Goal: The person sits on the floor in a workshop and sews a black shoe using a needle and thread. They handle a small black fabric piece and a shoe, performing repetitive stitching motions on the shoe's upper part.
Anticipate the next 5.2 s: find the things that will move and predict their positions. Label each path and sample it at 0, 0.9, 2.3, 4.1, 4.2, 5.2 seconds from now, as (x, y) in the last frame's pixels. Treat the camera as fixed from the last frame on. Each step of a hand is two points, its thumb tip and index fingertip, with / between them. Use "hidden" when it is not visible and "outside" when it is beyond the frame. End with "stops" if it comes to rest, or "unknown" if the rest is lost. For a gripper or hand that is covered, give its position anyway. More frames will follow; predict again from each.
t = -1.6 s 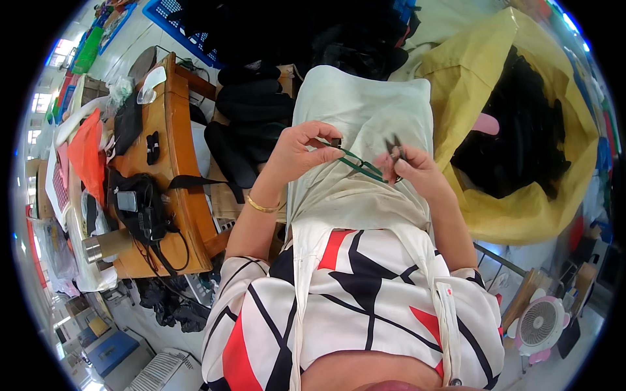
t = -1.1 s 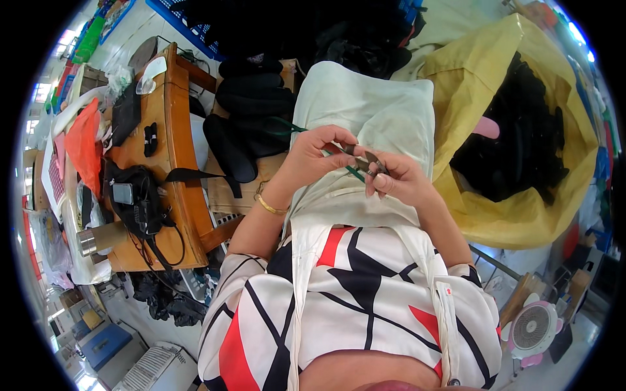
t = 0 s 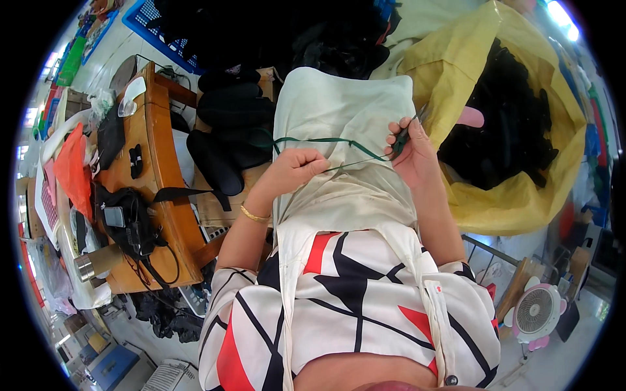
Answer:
thread snips with green ribbon: (402, 139) (462, 160) (360, 175) stops
red-framed eyeglasses: (137, 271) (137, 271) (137, 271) (131, 268) (132, 269) (341, 131)
left hand: (326, 167)/(324, 175) (175, 119)/(182, 121) (204, 100)/(198, 103) (137, 277)/(137, 278) (136, 278)/(136, 278) (325, 140)/(331, 148)
right hand: (418, 121)/(407, 123) (473, 145)/(466, 144) (360, 149)/(358, 144) (356, 144)/(352, 138) (356, 145)/(352, 138) (365, 126)/(367, 93)

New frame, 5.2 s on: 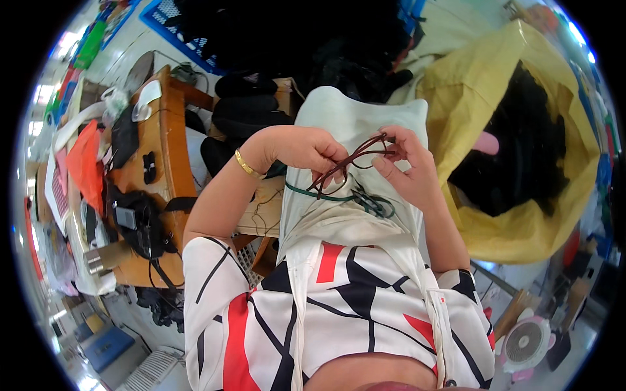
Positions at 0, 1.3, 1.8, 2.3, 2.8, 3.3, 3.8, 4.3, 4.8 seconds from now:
thread snips with green ribbon: (368, 201) (368, 201) (368, 201) (368, 201) (368, 201) (368, 201) (368, 201) (363, 195) (553, 267)
red-framed eyeglasses: (352, 162) (360, 186) (363, 307) outside outside outside stops
left hand: (334, 174)/(340, 181) (305, 170)/(318, 173) outside (183, 368)/(214, 352) (221, 375)/outside (303, 137)/(289, 112) (284, 126)/(275, 132) (339, 188)/(340, 169) (340, 194)/(338, 167)
right hand: (375, 163)/(381, 129) (427, 175)/(414, 180) (470, 360)/(463, 321) (505, 387)/(507, 382) (510, 358)/(525, 354) (430, 172)/(436, 161) (426, 168)/(430, 170) (370, 205)/(377, 196) (568, 271)/(567, 262)

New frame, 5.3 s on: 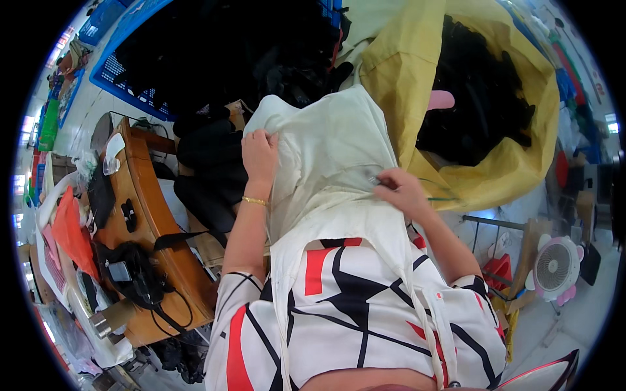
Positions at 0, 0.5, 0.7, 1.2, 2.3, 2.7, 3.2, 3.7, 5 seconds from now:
thread snips with green ribbon: (383, 182) (347, 187) stops
black plastic bag: (295, 78) (295, 78) (295, 78) (291, 86) (321, 107) (313, 103) (316, 101) (291, 84) (291, 84)
bunch of small black bows: hidden hidden hidden hidden hidden hidden (312, 99) (315, 58) (289, 180)
left hand: (274, 136)/(265, 137) (253, 133)/(248, 133) (269, 101)/(260, 100) (321, 118)/(327, 114) (287, 116)/(279, 117) (272, 93)/(272, 92) (280, 97)/(268, 94) (275, 98)/(274, 100) (236, 123)/(234, 126)
right hand: (383, 189)/(383, 178) (380, 123)/(378, 124) (359, 95)/(357, 97) (329, 116)/(319, 104) (318, 125)/(313, 124) (312, 133)/(305, 132) (321, 116)/(315, 109) (322, 78)/(317, 70) (332, 159)/(327, 150)

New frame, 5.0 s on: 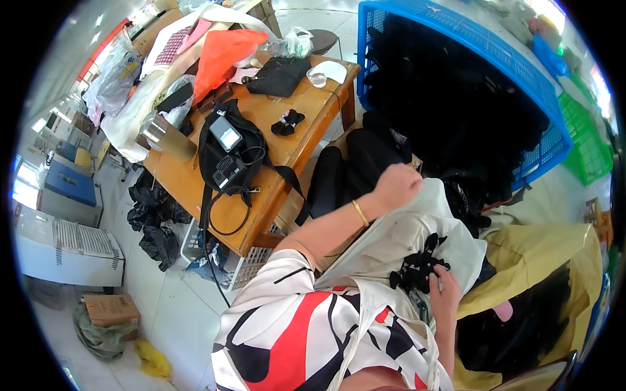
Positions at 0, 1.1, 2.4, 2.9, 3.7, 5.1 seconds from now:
needle with black thread: hidden (322, 232) (322, 232) (322, 232) (329, 232) (371, 215)
left hand: (420, 185)/(417, 184) (262, 70)/(260, 73) (434, 276)/(429, 275) (340, 226)/(337, 226) (323, 234)/(322, 232) (354, 221)/(355, 222)
right hand: (433, 276)/(436, 269) (444, 268)/(445, 264) (448, 270)/(449, 265) (447, 270)/(448, 265) (439, 274)/(442, 267) (426, 269)/(423, 265)

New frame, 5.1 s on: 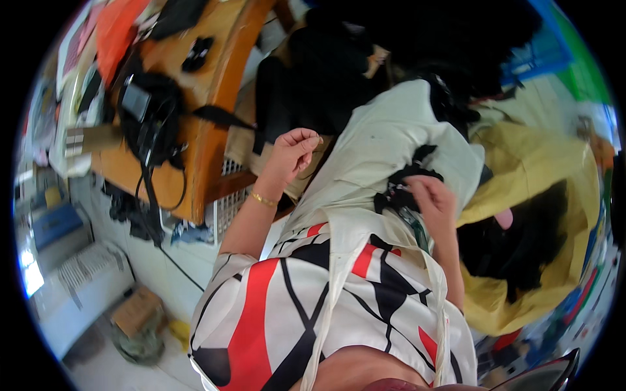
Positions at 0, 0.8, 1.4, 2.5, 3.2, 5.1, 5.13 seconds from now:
needle with black thread: (319, 145) (495, 231) (462, 217) (467, 265) (489, 243) (497, 240) (495, 240)
small black bow with silver center: hidden (390, 201) (390, 201) (390, 192) (425, 204) stops
left hand: (315, 139)/(317, 139) (377, 146)/(376, 170) (362, 136)/(360, 140) (375, 197)/(368, 183) (406, 191)/(411, 183) (415, 187)/(415, 190) (414, 186)/(415, 190)
right hand: (414, 186)/(410, 180) (521, 210)/(521, 205) (537, 279)/(536, 281) (433, 232)/(436, 227) (419, 199)/(419, 193) (413, 209)/(422, 205) (412, 209)/(422, 206)

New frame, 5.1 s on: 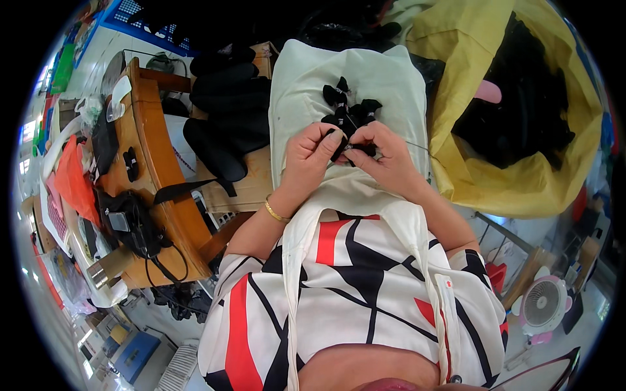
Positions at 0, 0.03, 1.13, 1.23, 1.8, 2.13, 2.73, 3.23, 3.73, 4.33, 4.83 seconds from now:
needle with black thread: (351, 125) (351, 127) (347, 142) (347, 140) (387, 130) (363, 157) (360, 163) (360, 166) (358, 151) (375, 138) (567, 202)
small black bow with silver center: (340, 147) (340, 147) (341, 148) (341, 143) (347, 151) (354, 161) (355, 166) (356, 171) (355, 159) (344, 144) (317, 130)
left hand: (336, 134)/(342, 136) (334, 134)/(342, 136) (326, 131)/(336, 136) (325, 132)/(334, 134) (342, 158)/(348, 145) (345, 167)/(353, 154) (345, 173)/(355, 161) (350, 179)/(356, 166) (354, 169)/(354, 158) (348, 150)/(348, 141) (317, 132)/(314, 126)
right hand: (351, 155)/(356, 145) (350, 155)/(356, 146) (349, 158)/(350, 143) (352, 150)/(354, 134) (385, 141)/(381, 134) (377, 161)/(370, 157) (377, 167)/(366, 163) (366, 171)/(364, 169) (359, 158)/(360, 149) (380, 126)/(374, 138) (580, 204)/(578, 202)

